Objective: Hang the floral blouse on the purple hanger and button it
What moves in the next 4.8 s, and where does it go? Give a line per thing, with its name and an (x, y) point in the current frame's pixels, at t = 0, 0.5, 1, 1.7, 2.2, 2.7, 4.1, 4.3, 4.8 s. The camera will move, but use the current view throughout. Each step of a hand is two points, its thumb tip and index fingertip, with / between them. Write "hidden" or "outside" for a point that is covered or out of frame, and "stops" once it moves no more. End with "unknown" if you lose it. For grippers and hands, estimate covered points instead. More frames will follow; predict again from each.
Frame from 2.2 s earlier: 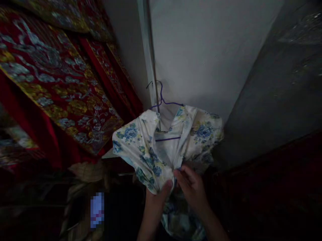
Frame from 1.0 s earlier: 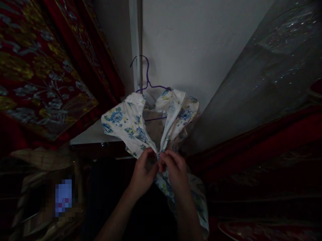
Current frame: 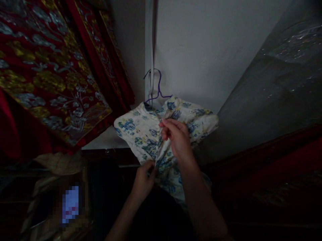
white blouse with blue flowers: (158, 141) (160, 152) (150, 140) (154, 182) (157, 162) (148, 148) (153, 144) (155, 144) (146, 201)
purple wire hanger: (159, 96) (159, 96) (159, 96) (159, 96) (159, 96) (159, 96) (153, 100) (157, 99) (139, 140)
left hand: (157, 168)/(160, 171) (158, 113)/(157, 117) (108, 141)/(109, 145) (151, 150)/(151, 132) (135, 159)/(125, 163) (112, 144)/(115, 143) (115, 109)/(115, 108) (114, 102)/(117, 102) (147, 130)/(153, 139)
right hand: (162, 119)/(159, 126) (160, 123)/(158, 130) (144, 163)/(146, 169) (160, 162)/(151, 155) (170, 130)/(166, 124) (173, 131)/(171, 133) (196, 111)/(187, 114) (190, 119)/(186, 121) (166, 215)/(151, 192)

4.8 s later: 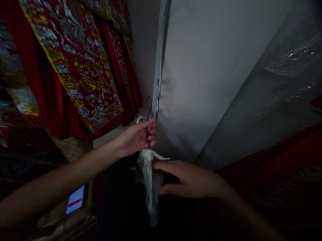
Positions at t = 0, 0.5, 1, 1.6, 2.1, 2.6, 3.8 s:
white blouse with blue flowers: (150, 175) (144, 155) (158, 143) (156, 139) stops
purple wire hanger: (148, 127) (131, 114) (158, 103) stops
left hand: (154, 122)/(158, 131) (132, 107)/(129, 110) (150, 144)/(154, 133) (153, 159)/(151, 157) (155, 160)/(155, 162) (158, 162)/(158, 168) (159, 127)/(158, 133)
right hand: (165, 187)/(154, 171) (176, 121)/(175, 125) (203, 113)/(199, 115) (153, 161)/(154, 157) (154, 161)/(156, 160) (157, 162)/(157, 161) (170, 104)/(168, 109)

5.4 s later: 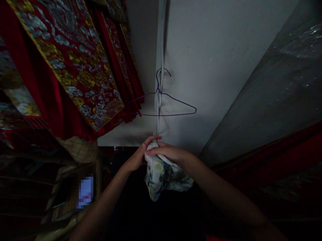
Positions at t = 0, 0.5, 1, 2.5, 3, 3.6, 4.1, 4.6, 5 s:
white blouse with blue flowers: (164, 173) (155, 144) (159, 142) (163, 135) (156, 155) (141, 152) (152, 132) (155, 130) (155, 131)
purple wire hanger: (159, 98) (159, 98) (167, 98) (159, 95) (129, 110) (157, 124) (163, 96) (166, 97) (166, 97)
left hand: (146, 146)/(160, 142) (130, 146)/(130, 147) (138, 120)/(143, 113) (133, 105)/(134, 107) (134, 99)/(135, 111) (143, 127)/(151, 134) (145, 138)/(144, 133) (159, 152)/(155, 144) (155, 150)/(151, 145)

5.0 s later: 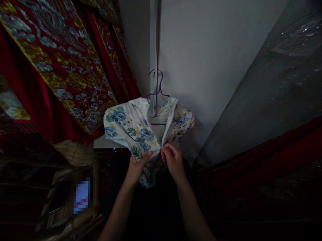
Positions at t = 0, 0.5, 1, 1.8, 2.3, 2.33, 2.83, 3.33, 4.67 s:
white blouse with blue flowers: (150, 133) (153, 132) (153, 131) (154, 135) (160, 135) (162, 135) (157, 172) (160, 169) (156, 148)
purple wire hanger: (159, 98) (159, 98) (159, 98) (159, 98) (159, 98) (159, 98) (159, 98) (159, 98) (167, 97)
left hand: (150, 152)/(147, 146) (154, 156)/(155, 150) (156, 153)/(156, 154) (138, 102)/(138, 105) (135, 141)/(134, 142) (137, 142)/(136, 142) (159, 150)/(160, 155) (156, 150)/(162, 139) (139, 114)/(146, 104)
right hand: (163, 147)/(163, 155) (156, 154)/(158, 162) (164, 108)/(162, 114) (158, 132)/(157, 138) (152, 155)/(152, 162) (153, 156)/(153, 164) (159, 140)/(155, 149) (154, 146)/(151, 146) (175, 135)/(167, 130)

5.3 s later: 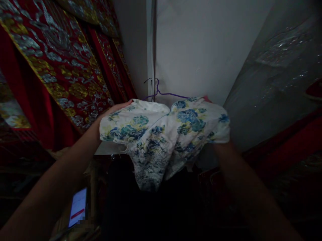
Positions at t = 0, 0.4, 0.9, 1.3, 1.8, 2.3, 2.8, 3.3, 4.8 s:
white blouse with blue flowers: (162, 134) (163, 133) (165, 132) (135, 180) (137, 158) (154, 139) (157, 136) (153, 137) (153, 141)
purple wire hanger: (158, 94) (162, 92) (171, 87) (141, 138) (126, 124) (149, 100) (150, 105) stops

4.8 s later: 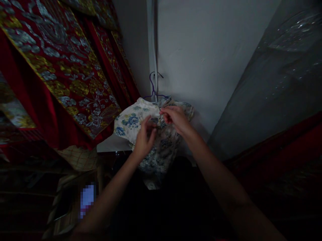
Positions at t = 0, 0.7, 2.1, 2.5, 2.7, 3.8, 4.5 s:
white blouse with blue flowers: (157, 137) (149, 134) (150, 157) (153, 157) (151, 151) (158, 139) (161, 136)
right hand: (161, 108)/(161, 114) (156, 141)/(156, 147) (156, 123)/(154, 122) (173, 132)/(163, 126) (170, 130)/(164, 127) (184, 111)/(191, 97) unknown

